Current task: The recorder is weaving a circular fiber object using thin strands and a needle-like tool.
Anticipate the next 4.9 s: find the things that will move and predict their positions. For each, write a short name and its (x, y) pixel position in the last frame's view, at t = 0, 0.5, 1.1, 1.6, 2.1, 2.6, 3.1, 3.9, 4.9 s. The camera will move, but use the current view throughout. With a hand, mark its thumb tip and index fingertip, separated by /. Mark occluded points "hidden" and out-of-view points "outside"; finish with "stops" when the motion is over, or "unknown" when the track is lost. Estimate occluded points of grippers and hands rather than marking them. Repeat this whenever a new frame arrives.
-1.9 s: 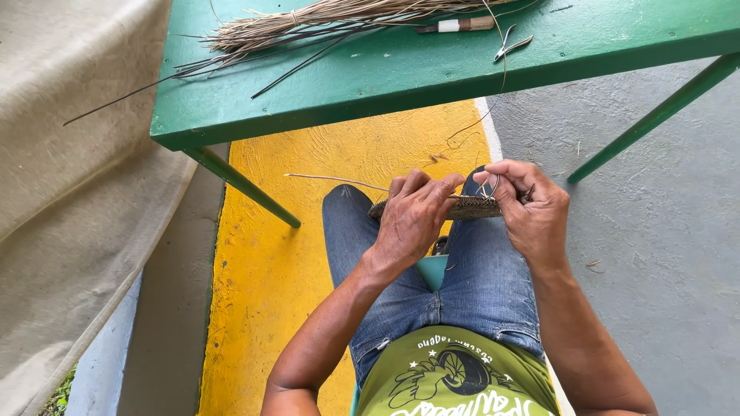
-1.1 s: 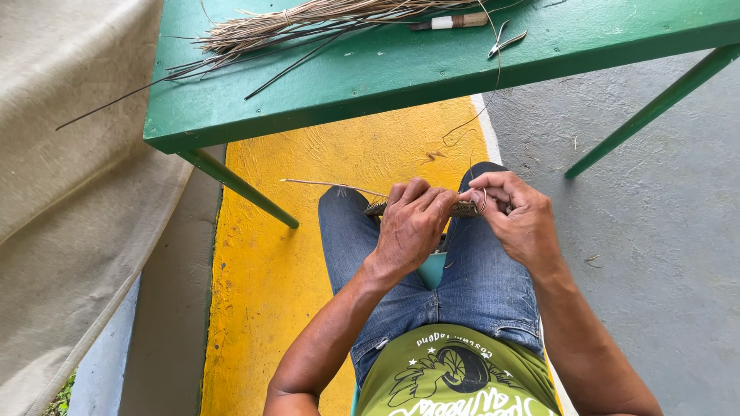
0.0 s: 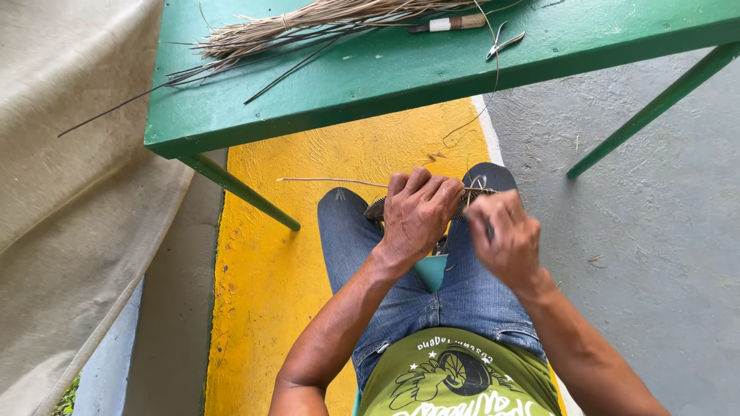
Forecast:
awl with blue and brown handle: (489, 230) (501, 223) (489, 231) (523, 225) hidden hidden hidden hidden hidden
left hand: (464, 194)/(459, 183) (460, 194)/(453, 189) (460, 197)/(453, 190) (460, 206)/(453, 201) (455, 227)/(457, 211) (438, 219)/(425, 210) (428, 226)/(459, 218) (452, 215)/(425, 208) (450, 177)/(447, 173)
right hand: (470, 207)/(477, 207) (478, 201)/(489, 196) (464, 213)/(466, 203) (488, 208)/(493, 201) (479, 227)/(477, 214) (486, 230)/(477, 220) (487, 227)/(479, 216) (482, 214)/(477, 203) (473, 177)/(478, 170)

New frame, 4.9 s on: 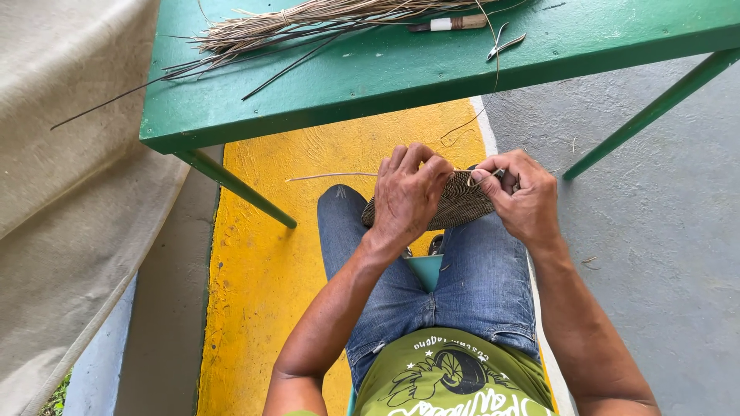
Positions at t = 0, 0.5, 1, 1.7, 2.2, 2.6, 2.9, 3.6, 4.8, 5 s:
awl with blue and brown handle: hidden hidden hidden hidden hidden hidden hidden (499, 207) (528, 182) (532, 179)
left hand: (451, 176)/(448, 173) (445, 186)/(450, 177) (461, 185)/(452, 177) (468, 185)/(464, 177) (466, 187)/(467, 177) (465, 191)/(468, 181) (466, 195)/(469, 183) (466, 190)/(470, 176) (472, 189)/(467, 187) (465, 196)/(472, 181)
right hand: (474, 176)/(478, 169) (486, 186)/(483, 177) (468, 198)/(479, 177) (501, 143)/(500, 133) (493, 166)/(494, 159) (489, 178)/(488, 169) (490, 180)/(482, 180) (478, 188)/(485, 182) (498, 169)/(504, 162) (499, 161)/(519, 137)

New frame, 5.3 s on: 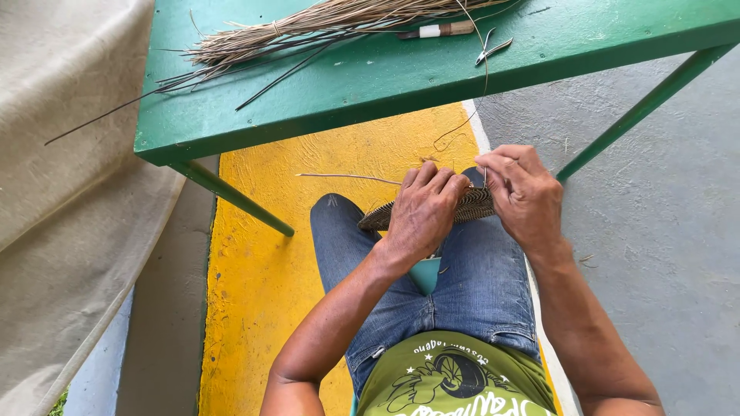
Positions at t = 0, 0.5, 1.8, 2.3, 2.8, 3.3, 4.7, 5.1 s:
round woven fiber disc: (436, 208) (436, 208) (437, 208) (436, 204) (438, 193) (443, 193) (446, 204) (446, 202)
awl with blue and brown handle: hidden hidden hidden (547, 206) (469, 250) (466, 232) (479, 240) (468, 240)
left hand: (459, 195)/(464, 180) (461, 200)/(466, 186) (463, 205)/(469, 190) (452, 193)/(453, 182) (443, 186)/(433, 173) (450, 198)/(440, 191) (452, 211)/(439, 205) (452, 213)/(439, 207)
right hand: (483, 169)/(481, 155) (487, 181)/(487, 172) (487, 191)/(480, 188) (523, 168)/(523, 164) (459, 267)/(458, 235) (468, 224)/(461, 204) (481, 225)/(462, 204) (469, 237)/(459, 208)

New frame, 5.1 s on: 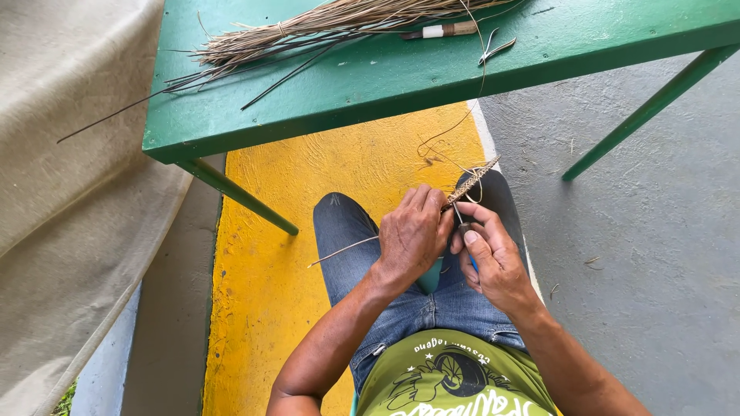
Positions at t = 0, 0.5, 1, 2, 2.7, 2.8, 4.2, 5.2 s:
awl with blue and brown handle: (468, 239) (469, 237) (464, 237) (513, 210) (526, 201) (530, 200) (531, 194) (523, 190)
left hand: (452, 213)/(440, 207) (453, 216)/(444, 210) (450, 215)/(438, 210) (456, 206)/(451, 194) (477, 205)/(472, 200) (481, 205)/(474, 202) (480, 197)/(485, 181) (473, 205)/(500, 181)
right hand: (468, 236)/(460, 208) (470, 235)/(465, 209) (465, 242)/(458, 211) (481, 205)/(482, 196) (502, 188)/(508, 191) (506, 185)/(512, 188) (500, 182)/(502, 171) (493, 186)/(489, 191)

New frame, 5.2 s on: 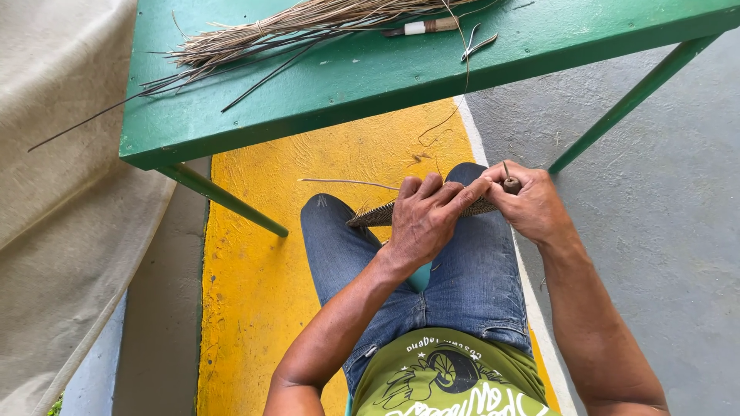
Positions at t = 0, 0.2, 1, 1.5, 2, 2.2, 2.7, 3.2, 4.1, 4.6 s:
awl with blue and brown handle: (511, 186) (517, 195) (511, 240) (510, 196) (509, 182) (509, 187) stops
left hand: (462, 203)/(487, 178) (461, 198)/(484, 175) (462, 179)/(468, 153) (462, 189)/(459, 184) (470, 188)/(458, 182) (469, 190)/(458, 184) (470, 193)/(460, 184) (454, 196)/(454, 182) (454, 198)/(456, 184) (451, 203)/(475, 178)
right hand: (481, 184)/(478, 188) (483, 194)/(476, 189) (477, 223)/(488, 220) (482, 176)/(490, 178) (476, 172)/(478, 162) (475, 185)/(477, 162) (475, 192)/(473, 171) (479, 187)/(476, 174) (478, 189)/(475, 178) (481, 191)/(476, 186)

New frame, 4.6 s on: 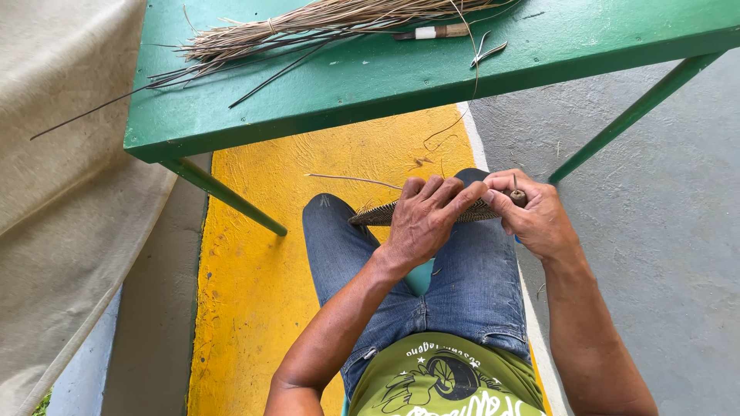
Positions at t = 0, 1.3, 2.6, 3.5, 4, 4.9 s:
awl with blue and brown handle: (517, 198) (525, 209) (522, 212) (523, 213) (524, 208) (518, 208)

